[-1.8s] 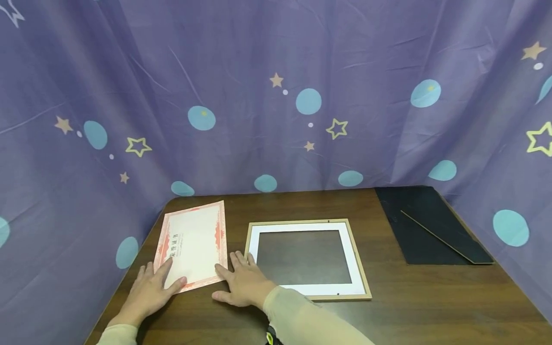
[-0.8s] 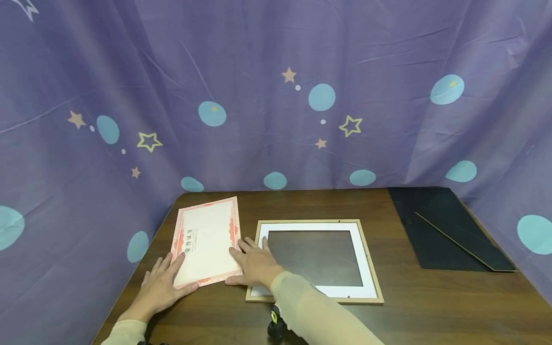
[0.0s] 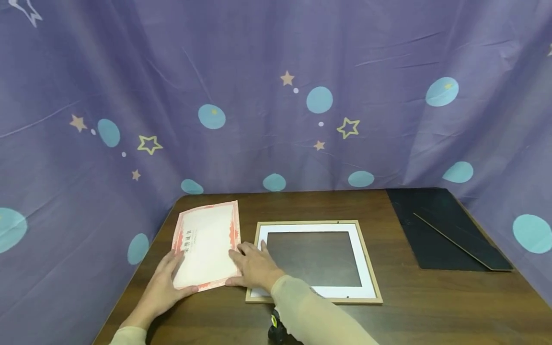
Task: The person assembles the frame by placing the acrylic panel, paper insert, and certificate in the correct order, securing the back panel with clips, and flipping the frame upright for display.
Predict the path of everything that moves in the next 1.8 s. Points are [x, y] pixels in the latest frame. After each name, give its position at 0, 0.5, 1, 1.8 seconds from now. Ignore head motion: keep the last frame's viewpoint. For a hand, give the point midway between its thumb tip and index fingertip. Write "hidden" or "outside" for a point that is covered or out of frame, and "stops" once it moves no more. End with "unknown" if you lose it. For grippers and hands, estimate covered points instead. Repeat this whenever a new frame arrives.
red-bordered certificate: [208, 243] [205, 244] [205, 239] [221, 234]
left hand: [184, 269] [179, 262] [181, 259] [196, 240]
right hand: [220, 266] [221, 266] [221, 266] [254, 250]

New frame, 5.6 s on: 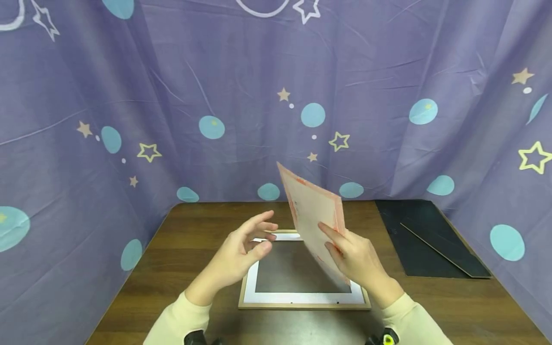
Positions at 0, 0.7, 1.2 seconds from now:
red-bordered certificate: [316, 222] [300, 254] [303, 260]
left hand: [267, 229] [254, 231] [255, 244]
right hand: [317, 235] [292, 273] [287, 283]

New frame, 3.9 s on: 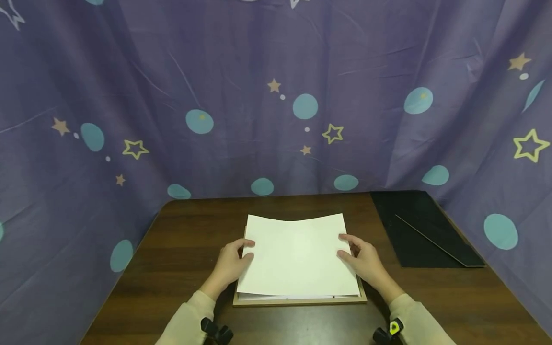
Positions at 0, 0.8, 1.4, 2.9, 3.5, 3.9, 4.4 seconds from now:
left hand: [248, 249] [248, 258] [244, 258] [245, 267] [241, 259] stops
right hand: [332, 244] [331, 250] [333, 250] [333, 262] [378, 233] [408, 235] [405, 242]

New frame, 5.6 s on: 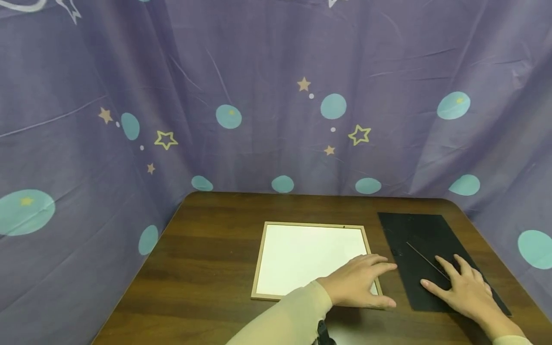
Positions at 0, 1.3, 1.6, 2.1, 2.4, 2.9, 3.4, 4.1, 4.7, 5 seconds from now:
black frame back panel: [434, 258] [423, 257] [421, 258] [420, 253] [414, 252] [412, 250] [404, 253] [391, 240] [364, 241] [348, 245]
left hand: [391, 284] [397, 271] [396, 268] [393, 261] [389, 258] [387, 259] [386, 264] [365, 250] [331, 244] [310, 239]
right hand: [426, 267] [434, 261] [432, 262] [430, 257] [421, 255] [417, 255] [412, 256] [408, 248] [388, 235] [380, 229]

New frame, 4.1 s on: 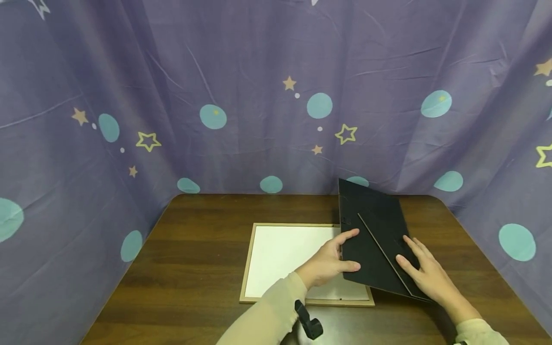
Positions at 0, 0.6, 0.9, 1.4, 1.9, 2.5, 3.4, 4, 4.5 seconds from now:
black frame back panel: [378, 239] [350, 241] [335, 245] [330, 253] [329, 257] [321, 250] [316, 240] [311, 245] [309, 250]
left hand: [353, 249] [318, 245] [297, 240] [283, 238] [275, 232] [267, 232] [266, 237] [259, 240] [261, 247]
right hand: [395, 246] [375, 233] [368, 228] [361, 220] [359, 228] [355, 228] [354, 231] [346, 245] [346, 246]

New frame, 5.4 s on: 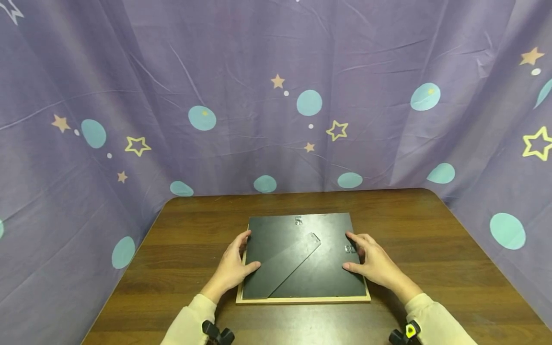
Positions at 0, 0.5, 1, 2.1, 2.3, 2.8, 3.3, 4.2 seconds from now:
left hand: [249, 247] [247, 243] [253, 256] [252, 261] stops
right hand: [338, 248] [338, 249] [339, 253] [340, 260] [341, 260] [344, 255] [340, 256] [346, 257]

